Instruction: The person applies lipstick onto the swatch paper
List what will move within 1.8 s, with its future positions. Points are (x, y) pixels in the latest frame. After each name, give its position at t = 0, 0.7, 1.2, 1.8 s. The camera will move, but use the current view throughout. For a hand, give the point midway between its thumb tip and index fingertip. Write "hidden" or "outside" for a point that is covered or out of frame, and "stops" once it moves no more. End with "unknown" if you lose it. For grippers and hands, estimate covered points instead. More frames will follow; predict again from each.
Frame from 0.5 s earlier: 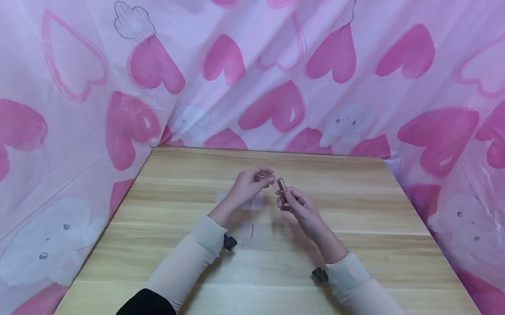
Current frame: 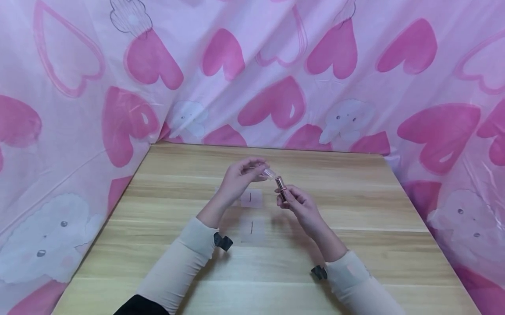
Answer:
clear lipstick cap: (269, 173) (270, 175) (274, 178) (274, 185)
left hand: (267, 165) (276, 173) (279, 174) (280, 177)

